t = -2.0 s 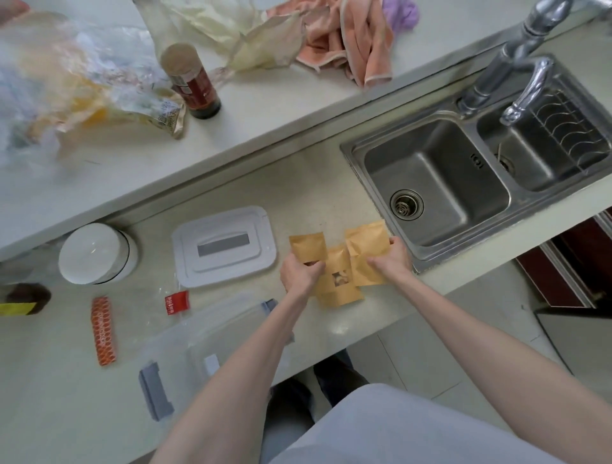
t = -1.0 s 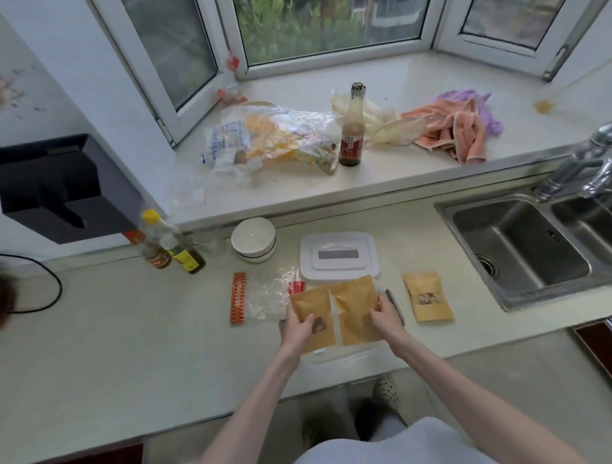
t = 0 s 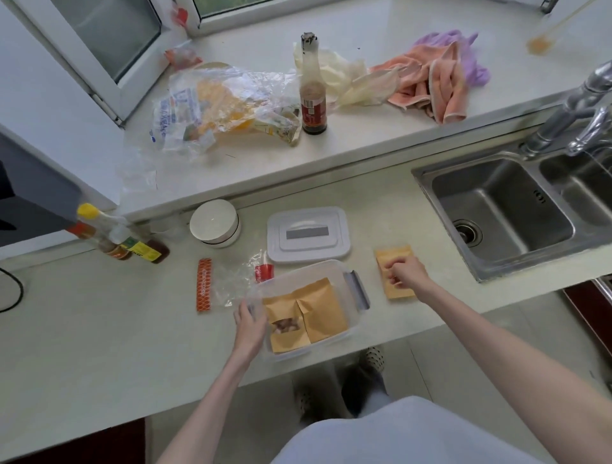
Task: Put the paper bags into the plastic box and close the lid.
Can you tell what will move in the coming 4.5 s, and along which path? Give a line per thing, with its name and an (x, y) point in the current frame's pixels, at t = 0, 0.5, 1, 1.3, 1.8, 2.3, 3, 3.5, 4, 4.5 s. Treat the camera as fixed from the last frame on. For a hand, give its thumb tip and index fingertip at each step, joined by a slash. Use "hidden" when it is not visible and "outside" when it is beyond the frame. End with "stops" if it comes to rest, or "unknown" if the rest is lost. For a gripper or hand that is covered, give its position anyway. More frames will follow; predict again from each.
brown paper bag: (396, 272) (396, 272) (401, 265) (378, 219) (332, 304) stops
white lid with grey handle: (308, 233) (308, 233) (308, 233) (308, 233) (308, 233) (308, 233) (308, 233) (308, 233) (310, 223) (319, 207)
clear plastic box with grey latches: (304, 310) (304, 310) (304, 310) (324, 302) (329, 303) (327, 310) stops
left hand: (266, 309)/(247, 297) (267, 292)/(259, 289) (269, 292)/(262, 292) (272, 289)/(277, 294) (275, 289)/(281, 295) (265, 272)/(263, 269) (268, 245)/(265, 241) (272, 236)/(266, 234) (271, 220)/(271, 220) (273, 216)/(272, 209)
right hand: (396, 273)/(385, 270) (392, 275)/(415, 257) (399, 266)/(412, 256) (374, 216)/(389, 207) (332, 303)/(338, 287) (347, 273)/(335, 271) (362, 228)/(357, 231) (352, 225)/(348, 226) (349, 221)/(352, 223) (368, 204)/(367, 197)

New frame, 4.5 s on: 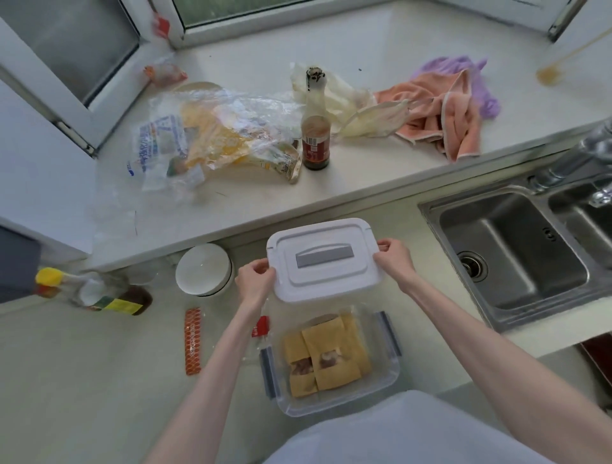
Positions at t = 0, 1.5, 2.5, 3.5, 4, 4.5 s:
white lid with grey handle: (323, 257) (326, 344) (334, 360) stops
left hand: (272, 272)/(271, 261) (282, 369)/(278, 358) (288, 385)/(270, 377) (287, 385)/(271, 379) (284, 385)/(279, 384) (285, 385)/(283, 388)
right hand: (380, 258)/(377, 246) (386, 343)/(383, 337) (399, 361)/(399, 358) (387, 363)/(396, 356) (390, 364)/(397, 349) (392, 362)/(394, 362)

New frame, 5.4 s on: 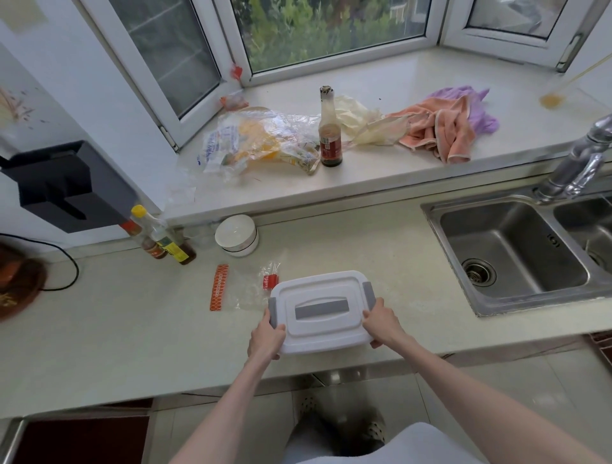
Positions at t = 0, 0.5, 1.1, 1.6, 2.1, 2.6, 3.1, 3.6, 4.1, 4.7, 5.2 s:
white lid with grey handle: (321, 310) (321, 309) (322, 308) (283, 308) (255, 346) (176, 381) outside outside outside outside outside
clear plastic box with grey latches: (323, 329) (323, 329) (326, 327) (290, 329) (269, 366) (207, 394) outside outside outside outside outside
left hand: (282, 327)/(271, 305) (281, 324)/(271, 302) (282, 322)/(279, 316) (242, 335)/(242, 332) (210, 382)/(214, 381) (128, 426)/(137, 428) outside outside outside outside outside
right hand: (364, 317)/(372, 307) (366, 318)/(370, 306) (364, 313)/(371, 306) (329, 300)/(334, 296) (300, 327)/(305, 324) (226, 354)/(234, 350) (103, 421)/(121, 413) (7, 423)/(26, 419) outside outside outside

